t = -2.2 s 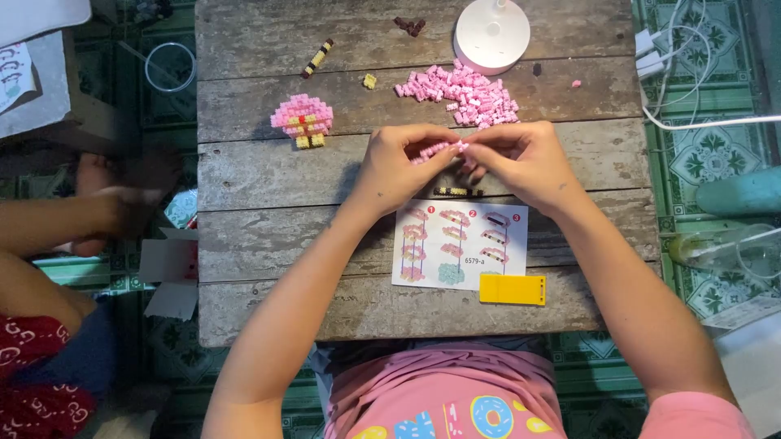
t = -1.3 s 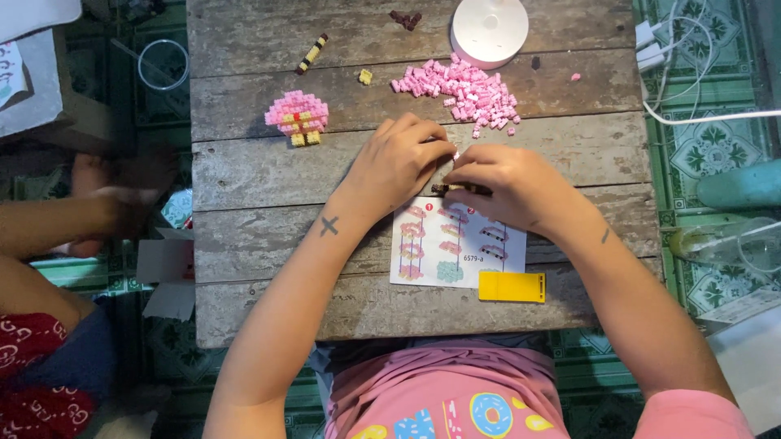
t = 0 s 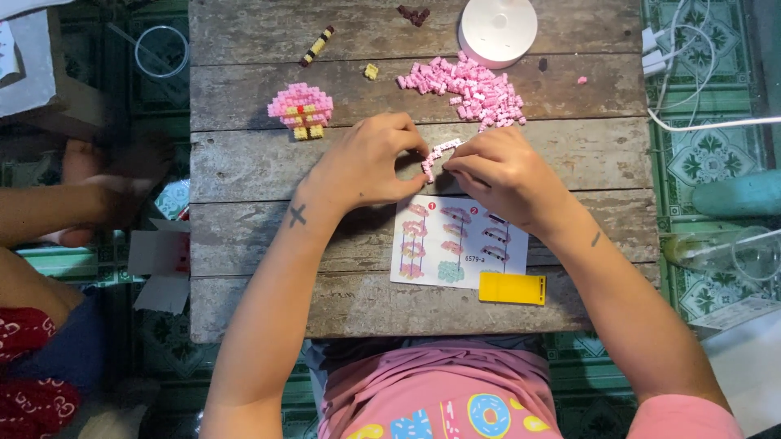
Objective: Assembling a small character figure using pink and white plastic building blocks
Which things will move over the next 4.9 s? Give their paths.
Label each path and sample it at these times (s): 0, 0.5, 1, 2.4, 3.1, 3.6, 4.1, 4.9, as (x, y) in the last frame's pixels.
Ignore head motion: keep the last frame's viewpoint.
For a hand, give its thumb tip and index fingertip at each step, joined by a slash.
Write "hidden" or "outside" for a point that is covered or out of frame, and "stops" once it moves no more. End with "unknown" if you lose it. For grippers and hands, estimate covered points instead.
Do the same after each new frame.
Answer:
pink block arch: (444, 149) (446, 148) (446, 148) (476, 150) (476, 148) (477, 150) (468, 146) (457, 144)
left hand: (422, 179)/(420, 159) (425, 174)/(426, 157) (425, 174)/(427, 157) (469, 166)/(471, 164) (470, 164)/(472, 165) (466, 171)/(469, 170) (466, 173)/(482, 133) (425, 131)/(461, 98)
right hand: (455, 169)/(452, 167) (452, 174)/(445, 171) (453, 175)/(443, 171) (488, 168)/(485, 141) (490, 167)/(486, 145) (487, 167)/(485, 145) (486, 167)/(484, 144) (487, 170)/(484, 154)

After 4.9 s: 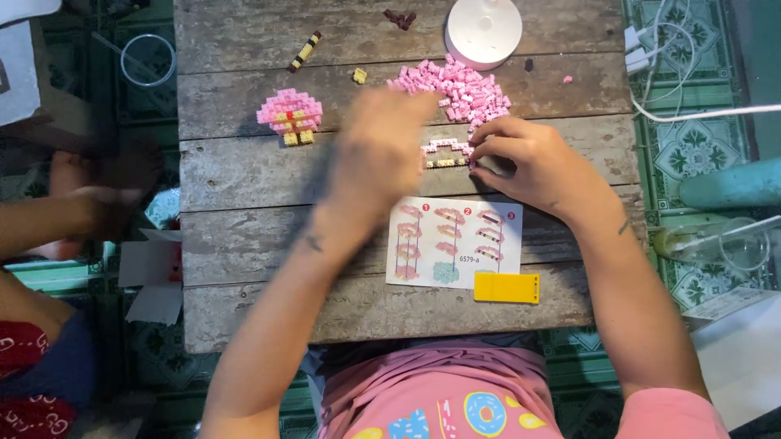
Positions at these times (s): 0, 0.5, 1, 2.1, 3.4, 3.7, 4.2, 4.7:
pink and yellow block figure: (290, 116) (307, 120) (369, 142) (426, 156) (424, 160) (427, 161) (441, 146) (450, 136)
pink block arch: (447, 145) (443, 147) (441, 152) (456, 107) (425, 137) (428, 139) (442, 136) (452, 140)
yellow and black block strip: (447, 162) (446, 162) (445, 168) (460, 128) (425, 154) (428, 157) hidden hidden
left hand: (414, 134)/(448, 100) (289, 125)/(293, 96) (354, 145)/(362, 117) (402, 148)/(416, 114) (398, 147)/(407, 144) (407, 151)/(408, 149) (441, 154)/(440, 131) (451, 151)/(444, 137)
right hand: (477, 170)/(473, 155) (479, 174)/(476, 160) (478, 183)/(474, 171) (486, 135)/(495, 123) (455, 154)/(452, 145) (455, 149)/(450, 131) (456, 151)/(459, 129) (462, 147)/(468, 137)

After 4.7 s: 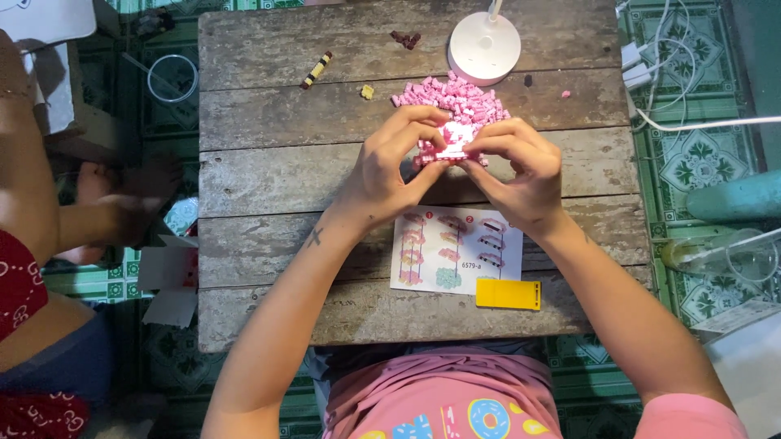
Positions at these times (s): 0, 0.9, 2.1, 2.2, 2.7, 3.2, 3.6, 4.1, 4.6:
pink and yellow block figure: (449, 146) (443, 140) (437, 144) (434, 142) (434, 145) (451, 136) (450, 135) (455, 143) (454, 144)
pink block arch: (451, 150) (444, 143) (437, 149) (434, 147) (434, 151) (453, 144) (452, 139) (457, 137) (456, 120)
yellow and black block strip: hidden hidden (441, 161) (438, 158) (443, 155) (449, 152) (453, 149) (456, 154) (453, 131)
left hand: (451, 161)/(444, 148) (455, 154)/(440, 124) (457, 165)/(445, 112) (459, 167)/(446, 112) (455, 166)/(443, 122) (448, 166)/(444, 109) (447, 162)/(443, 105) (441, 159)/(446, 102) (425, 121)/(442, 131)
right hand: (461, 157)/(467, 148) (467, 155)/(471, 134) (463, 156)/(466, 137) (461, 155)/(464, 139) (463, 159)/(461, 146) (482, 145)/(481, 138) (472, 154)/(480, 130) (468, 155)/(480, 138) (483, 143)/(491, 108)

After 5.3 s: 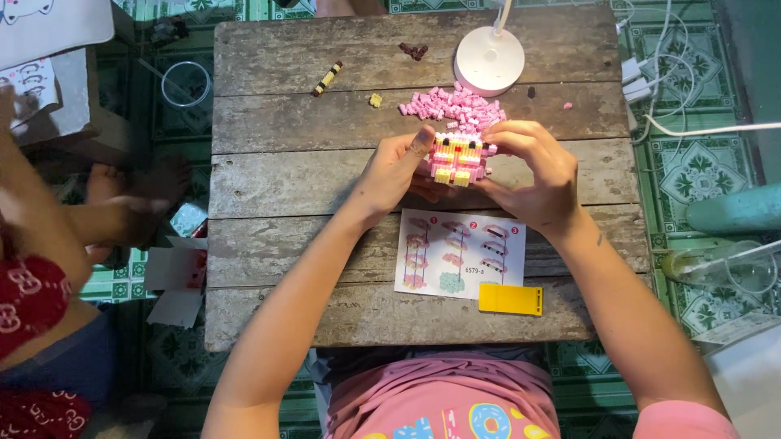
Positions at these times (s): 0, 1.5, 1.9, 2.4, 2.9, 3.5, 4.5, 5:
pink and yellow block figure: (459, 160) (459, 166) (453, 171) (425, 157) (335, 138) (314, 139) stops
pink block arch: (461, 137) (461, 142) (449, 140) (437, 138) (376, 132) (312, 125) stops
yellow and black block strip: (459, 144) (459, 147) (461, 153) (427, 150) (373, 144) (315, 138) stops
left hand: (433, 125)/(450, 160) (446, 183)/(454, 141) (454, 193)/(465, 145) (437, 181)/(441, 128) (343, 169)/(336, 124) (476, 157)/(476, 142) (442, 199)/(440, 194) (434, 192)/(435, 190)
right hand: (465, 177)/(485, 140) (468, 171)/(482, 139) (468, 169)/(475, 141) (489, 148)/(483, 132) (505, 150)/(499, 145) (496, 149)/(497, 143) (465, 193)/(463, 192) (457, 195)/(452, 193)

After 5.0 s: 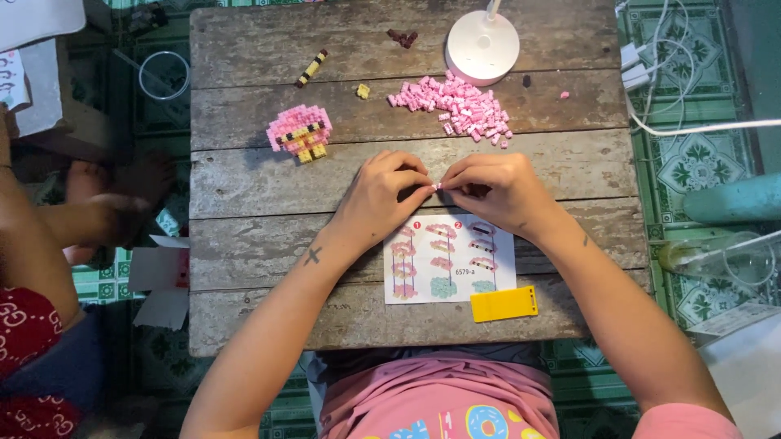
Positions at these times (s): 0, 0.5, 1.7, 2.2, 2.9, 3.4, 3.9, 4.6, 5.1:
right hand: (451, 191)/(446, 189) (452, 191)/(446, 190) (480, 140)/(484, 140) (460, 174)/(454, 168) (459, 195)/(453, 191) (456, 196)/(452, 191) (454, 191)/(449, 186) (452, 132)/(449, 123) (495, 169)/(479, 158)

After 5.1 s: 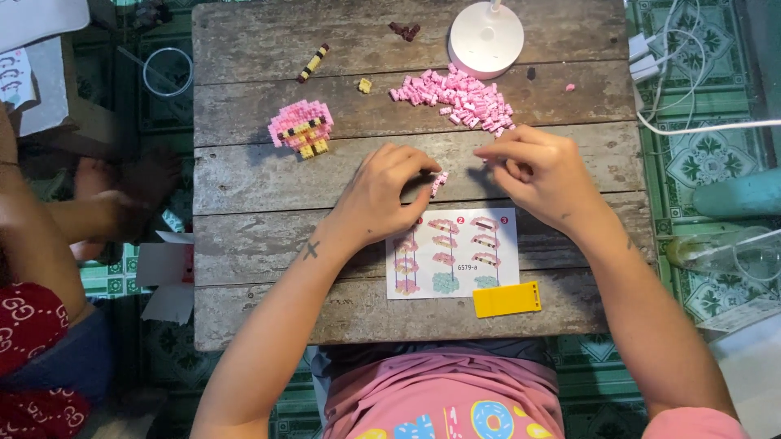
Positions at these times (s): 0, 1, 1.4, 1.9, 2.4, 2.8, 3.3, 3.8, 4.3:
right hand: (498, 163)/(482, 153) (468, 189)/(465, 189) (466, 189)/(463, 188) (467, 187)/(461, 183) (469, 191)/(465, 188) (466, 191)/(463, 188) (466, 190)/(463, 187) (466, 185)/(460, 180) (484, 124)/(483, 121)

